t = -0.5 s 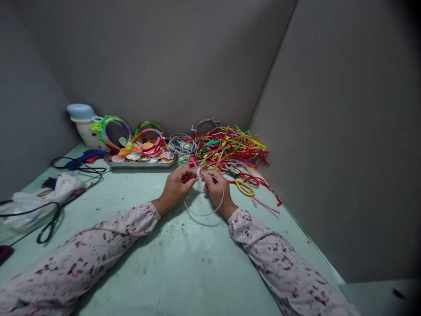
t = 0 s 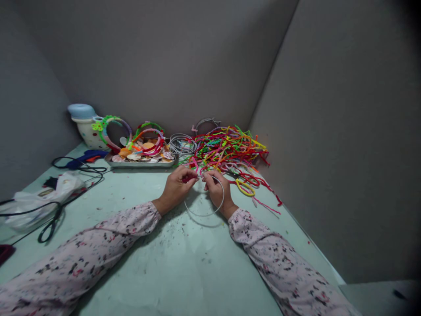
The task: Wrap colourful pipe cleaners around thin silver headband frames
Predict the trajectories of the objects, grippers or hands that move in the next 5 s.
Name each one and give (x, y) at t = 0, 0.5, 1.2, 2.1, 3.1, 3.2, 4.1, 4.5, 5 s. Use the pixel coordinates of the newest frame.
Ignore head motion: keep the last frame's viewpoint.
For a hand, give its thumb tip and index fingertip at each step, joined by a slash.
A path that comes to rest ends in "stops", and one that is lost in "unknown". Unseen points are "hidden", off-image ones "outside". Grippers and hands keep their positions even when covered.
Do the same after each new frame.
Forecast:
pink pipe cleaner: (197, 169) (198, 172) (200, 174) (201, 175) (201, 177) (201, 178) (204, 188) (204, 190) (205, 193)
left hand: (197, 178)/(197, 177) (197, 177)/(197, 175) (198, 177)/(199, 175) (197, 176)/(198, 176) (198, 175)/(198, 176) (198, 175)/(198, 176) (200, 177)/(198, 180) (198, 175)/(192, 184) (199, 176)/(193, 185)

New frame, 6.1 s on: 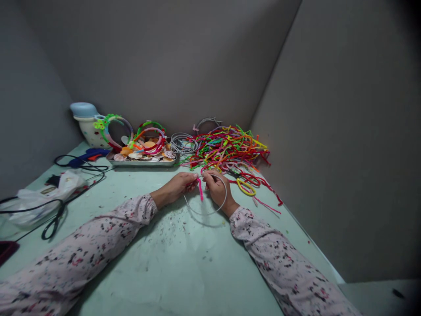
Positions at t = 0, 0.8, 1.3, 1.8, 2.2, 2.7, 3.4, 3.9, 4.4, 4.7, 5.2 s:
pink pipe cleaner: (201, 187) (203, 184) (203, 181) (195, 171) (194, 169) (194, 170) (194, 168) (192, 166) (192, 165) (191, 165) (197, 168)

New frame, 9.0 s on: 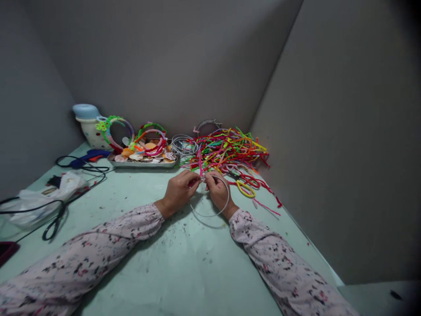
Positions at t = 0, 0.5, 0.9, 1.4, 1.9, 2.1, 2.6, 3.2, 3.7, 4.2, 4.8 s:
pink pipe cleaner: (201, 167) (200, 168) (198, 169) (197, 171) (198, 172) (198, 173) (199, 173) (201, 175) (201, 177) (202, 180) (204, 183)

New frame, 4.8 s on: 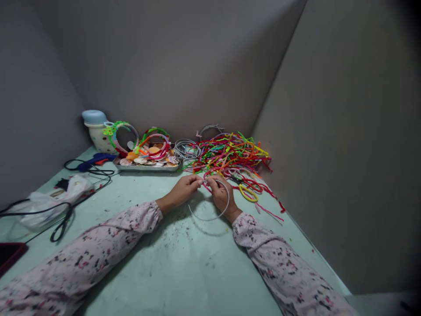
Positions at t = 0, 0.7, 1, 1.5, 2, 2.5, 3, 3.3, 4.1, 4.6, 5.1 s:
pink pipe cleaner: (206, 186) (205, 188) (206, 190) (206, 192) (210, 193) (209, 192) (209, 191) (208, 190) (205, 184) (203, 177) (203, 175)

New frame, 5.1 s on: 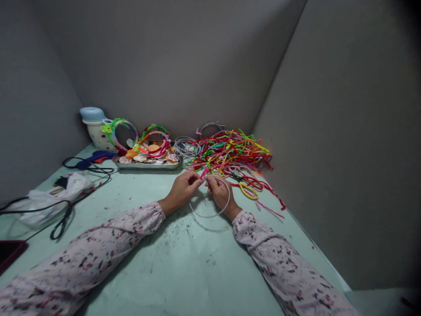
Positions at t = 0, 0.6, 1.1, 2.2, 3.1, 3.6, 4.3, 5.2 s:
thin silver headband: (210, 197) (215, 194) (219, 192) (211, 197) (205, 196) (206, 196) (205, 197) (209, 199)
right hand: (210, 177)/(205, 180) (215, 173)/(210, 179) (218, 170)/(215, 180) (210, 176)/(207, 177) stops

